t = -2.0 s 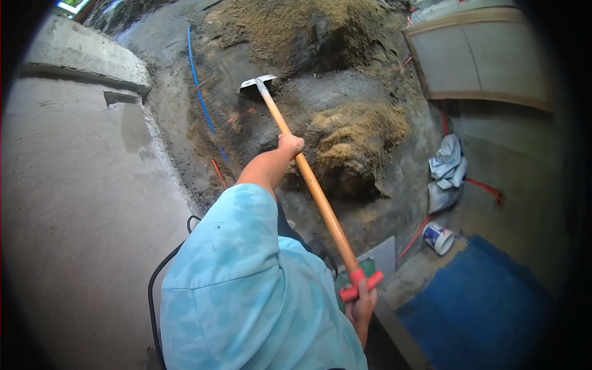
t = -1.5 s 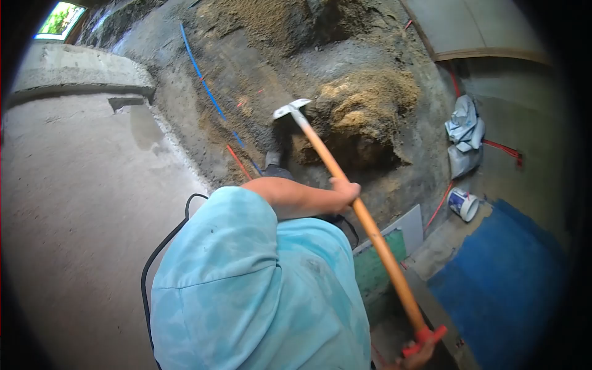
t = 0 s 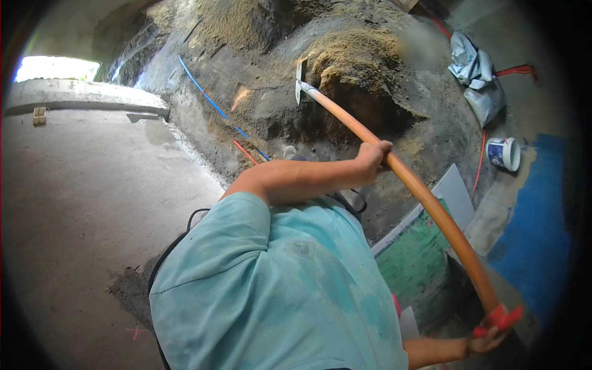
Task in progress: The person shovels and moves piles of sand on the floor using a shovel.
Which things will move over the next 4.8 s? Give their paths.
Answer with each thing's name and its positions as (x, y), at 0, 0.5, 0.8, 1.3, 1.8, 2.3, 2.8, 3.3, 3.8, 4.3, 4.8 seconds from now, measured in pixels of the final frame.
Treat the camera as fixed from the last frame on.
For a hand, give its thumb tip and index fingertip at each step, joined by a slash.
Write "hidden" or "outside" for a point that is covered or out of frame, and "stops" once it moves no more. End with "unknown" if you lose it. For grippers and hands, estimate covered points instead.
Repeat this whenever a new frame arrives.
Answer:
shovel with wooden shaft and red grip: (375, 143) (358, 150) (342, 155) (358, 176) (476, 207) (494, 145) (471, 119) (470, 121) (469, 123) (462, 111) (465, 71)
left hand: (390, 143)/(388, 146) (333, 144)/(328, 146) (317, 126)/(312, 131) (338, 129)/(336, 131) (429, 160)/(430, 154) (467, 84)/(464, 85) (469, 111)/(468, 113) unknown
right hand: (499, 326)/(516, 309) (428, 268)/(439, 270) (387, 274)/(390, 278) (415, 267)/(422, 271) (510, 248)/(512, 250) (522, 199)/(520, 201) (528, 183)/(527, 185) unknown

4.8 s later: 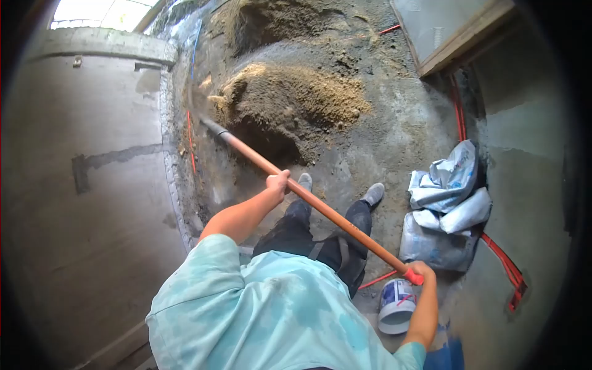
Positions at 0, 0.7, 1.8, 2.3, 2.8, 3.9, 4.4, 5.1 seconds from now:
shovel with wooden shaft and red grip: (296, 188) (428, 168) (339, 76) (377, 59) hidden (332, 24) (329, 3) (348, 38)
left hand: (290, 172)/(288, 177) (445, 187)/(443, 192) (329, 72)/(329, 74) (393, 60)/(395, 61) unknown
right hand: (406, 268)/(406, 273) (513, 323)/(513, 327) (476, 156)/(482, 153) (530, 164)/(528, 174) unknown

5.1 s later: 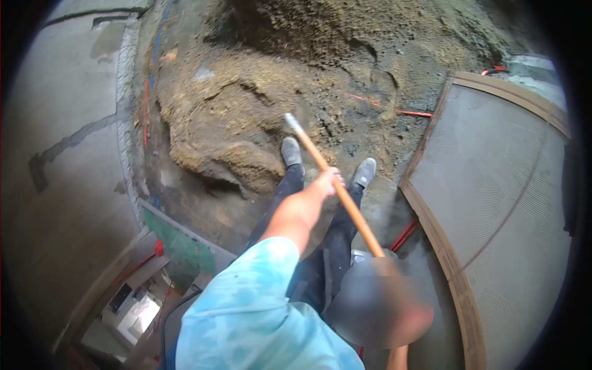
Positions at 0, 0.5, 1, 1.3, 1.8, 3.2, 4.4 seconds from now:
shovel with wooden shaft and red grip: (331, 178) (316, 182) (320, 158) (365, 213) (389, 229) (325, 204) hidden
left hand: (343, 174)/(341, 177) (334, 193)/(332, 194) (313, 128)/(310, 132) (373, 209)/(372, 213) (402, 233)/(400, 235) (334, 200)/(333, 201) unknown
right hand: (423, 314)/(424, 314) (389, 321)/(388, 321) (415, 274)/(414, 274) (423, 329)/(420, 330) (436, 352)/(438, 354) (383, 327)/(381, 329) unknown

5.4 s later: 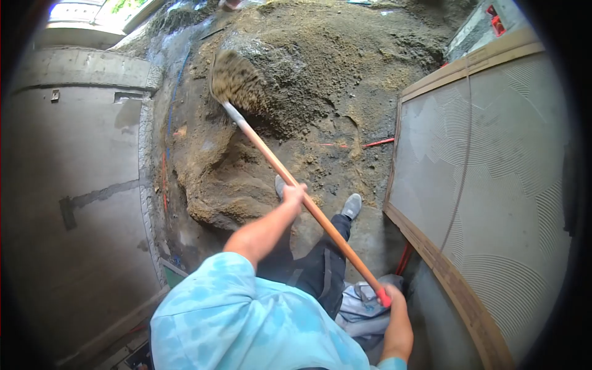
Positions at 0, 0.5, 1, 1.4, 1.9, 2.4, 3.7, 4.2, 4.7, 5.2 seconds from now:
shovel with wooden shaft and red grip: (291, 183) (278, 195) (253, 179) (238, 170) (248, 174) (234, 157) (264, 182) (233, 157) (309, 189) (246, 154)
left hand: (305, 186)/(300, 188) (279, 179)/(276, 185) unknown
right hand: (380, 285)/(377, 291) (408, 290)/(409, 289) unknown

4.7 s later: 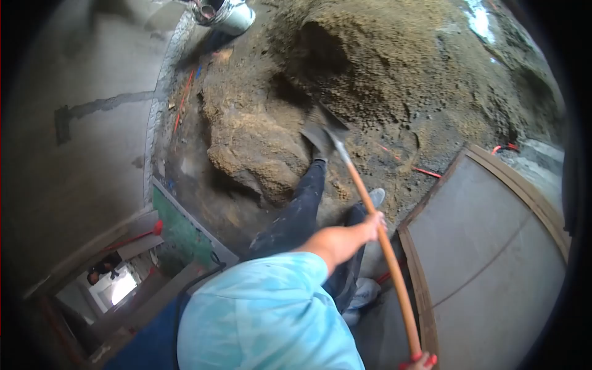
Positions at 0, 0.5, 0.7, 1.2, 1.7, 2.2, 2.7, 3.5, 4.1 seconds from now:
shovel with wooden shaft and red grip: (374, 217) (320, 140) (325, 150) (312, 170) (313, 197) (386, 218) (306, 198) (313, 197) (388, 255)
left hand: (381, 213)/(380, 215) (324, 132)/(321, 135) (328, 143)/(326, 146) (327, 179)/(323, 180) (308, 162)/(305, 170) (393, 211)/(392, 217) (311, 186)/(309, 189) (315, 183)/(313, 182) (395, 245)/(391, 251)
right hand: (427, 352)/(432, 352) (403, 241)/(403, 245) (403, 260)/(401, 263) (371, 293)/(367, 296) (412, 302)/(413, 300) (483, 352)/(488, 347) (405, 305)/(406, 307) (398, 294)/(397, 296) outside

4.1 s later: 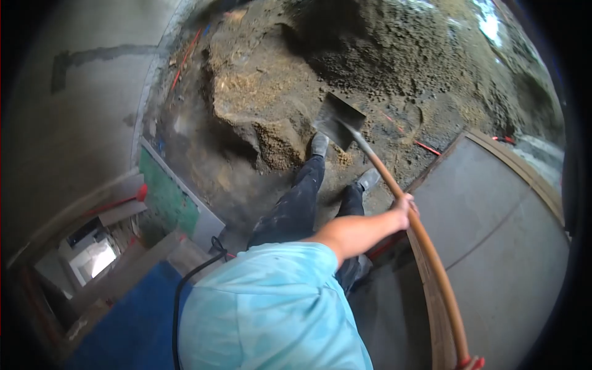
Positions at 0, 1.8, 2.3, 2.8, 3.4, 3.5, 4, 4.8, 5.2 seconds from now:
shovel with wooden shaft and red grip: (405, 203) (368, 207) (325, 168) (326, 187) (350, 153) (358, 175) (374, 191) (329, 153) (343, 136)
left hand: (411, 195)/(408, 201) (374, 198)/(369, 202) (331, 162)/(328, 165) (334, 184)/(332, 186) (347, 134)/(345, 138) (359, 160)/(355, 164) (379, 185)/(378, 188) (343, 165)/(340, 168) (342, 120)/(340, 122)
right hand: (477, 356)/(480, 355) (413, 327)/(416, 327) (386, 289)/(389, 289) (371, 303)/(371, 302) (406, 268)/(406, 268) (408, 290)/(407, 291) (427, 314)/(428, 316) (369, 282)/(364, 282) (406, 254)/(406, 255)

